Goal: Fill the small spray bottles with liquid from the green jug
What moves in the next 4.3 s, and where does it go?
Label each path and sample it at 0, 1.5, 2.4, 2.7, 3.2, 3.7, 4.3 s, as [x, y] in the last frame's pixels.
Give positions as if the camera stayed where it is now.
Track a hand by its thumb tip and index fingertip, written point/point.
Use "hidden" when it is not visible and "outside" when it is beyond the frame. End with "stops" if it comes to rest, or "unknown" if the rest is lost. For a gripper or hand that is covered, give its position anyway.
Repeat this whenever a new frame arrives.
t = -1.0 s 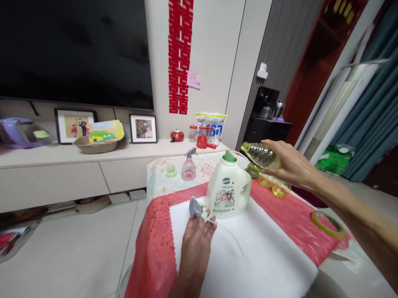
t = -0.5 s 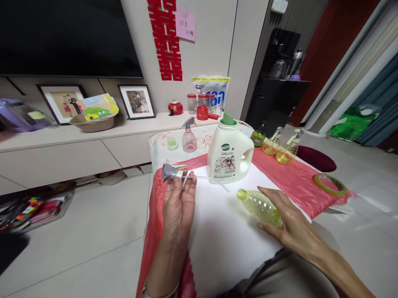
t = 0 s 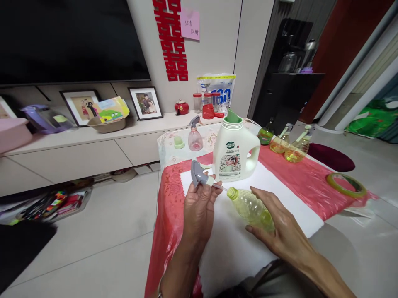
yellow translucent spray bottle: [252, 209] [246, 214] [245, 216] [249, 227] [246, 229] [245, 229] [242, 228]
grey and pale green spray head: [200, 174] [213, 182] [218, 185] [222, 187] [214, 183] [215, 182] [221, 180]
left hand: [211, 182]/[206, 175] [227, 193]/[222, 184] [227, 191]/[224, 182] [226, 191]/[227, 183] [224, 191]/[229, 186] [224, 190]/[228, 187] [227, 190]/[232, 190]
right hand: [249, 221]/[252, 189] [242, 226]/[246, 194] [247, 228]/[247, 198] [253, 225]/[243, 200] [257, 226]/[240, 199] [255, 227]/[236, 202] [253, 231]/[239, 201]

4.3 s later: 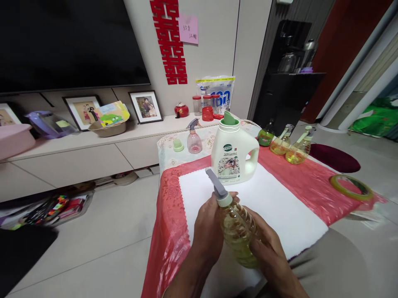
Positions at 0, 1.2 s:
left hand: [223, 195]/[229, 194] [227, 202]/[223, 192]

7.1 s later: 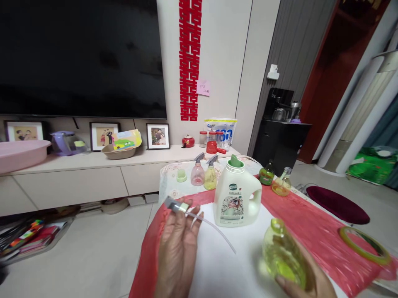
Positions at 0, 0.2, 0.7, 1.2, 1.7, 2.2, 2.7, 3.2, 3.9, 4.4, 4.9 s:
yellow translucent spray bottle: [283, 255] [287, 203] [260, 162] [256, 158] [255, 157] [253, 154] [252, 149] [253, 149] [270, 262] [253, 270] [247, 271]
grey and pale green spray head: [178, 206] [198, 216] [203, 221] [202, 221] [203, 221] [203, 221] [203, 221] [203, 222] [179, 216] [197, 222] [207, 227]
left hand: [184, 207]/[181, 202] [206, 220]/[203, 213] [212, 224]/[209, 219] [212, 225]/[209, 219] [212, 226]/[210, 220] [212, 226]/[210, 220] [211, 227]/[210, 220] [211, 226]/[209, 220] [187, 216]/[185, 216] [210, 230]/[205, 219] [222, 242]/[219, 227]
right hand: [280, 258]/[287, 225] [277, 215]/[286, 186] [264, 172]/[260, 149] [264, 165]/[254, 145] [270, 161]/[251, 144] [269, 152]/[246, 144] [261, 145]/[242, 142] [263, 148]/[244, 141] [271, 277]/[267, 235] [252, 289]/[250, 240] [243, 288]/[246, 240]

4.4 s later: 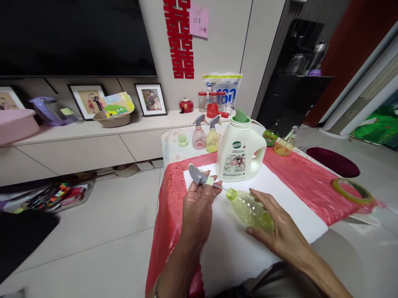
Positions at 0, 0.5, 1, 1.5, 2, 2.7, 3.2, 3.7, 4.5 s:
yellow translucent spray bottle: [251, 211] [246, 212] [247, 213] [246, 216] [243, 221] [244, 231] [248, 234] [246, 233] [245, 235]
grey and pale green spray head: [199, 176] [209, 181] [210, 182] [207, 183] [214, 179] [216, 181] [217, 188] [209, 185] [214, 181]
left hand: [212, 182]/[208, 174] [225, 191]/[221, 180] [227, 193]/[225, 183] [224, 188]/[222, 184] [225, 189]/[224, 184] [226, 190]/[229, 186] [230, 193]/[229, 184] [228, 193]/[229, 186] [229, 190]/[230, 187]
right hand: [249, 223]/[251, 190] [242, 223]/[247, 190] [245, 225]/[250, 195] [243, 228]/[248, 198] [248, 229]/[246, 200] [257, 223]/[237, 206] [260, 223]/[240, 208] [257, 220]/[236, 208] [256, 214]/[232, 214]

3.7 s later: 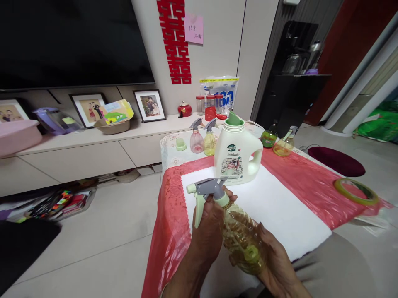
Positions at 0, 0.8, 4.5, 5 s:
grey and pale green spray head: [208, 189] [213, 185] [233, 124] [233, 124]
right hand: [254, 226]/[234, 214] [253, 220]/[230, 220] [285, 147]/[288, 147] [285, 140]/[287, 140]

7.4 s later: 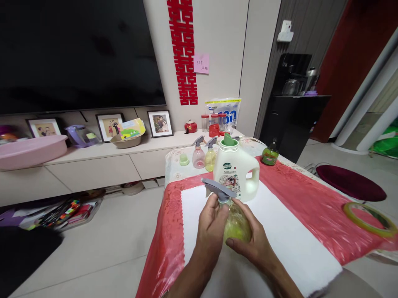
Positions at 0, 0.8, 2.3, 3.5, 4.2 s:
yellow translucent spray bottle: [236, 225] [257, 219] [245, 135] [242, 123] [257, 230]
grey and pale green spray head: [220, 190] [160, 173] [203, 198] [202, 199] [185, 195]
left hand: [231, 201]/[230, 191] [179, 176]/[175, 172] [212, 203]/[211, 202] [213, 204]/[213, 203] [194, 196]/[195, 194]
right hand: [227, 238]/[233, 199] [247, 226]/[261, 196] [252, 135]/[234, 127] [241, 126]/[231, 126] [258, 242]/[249, 207]

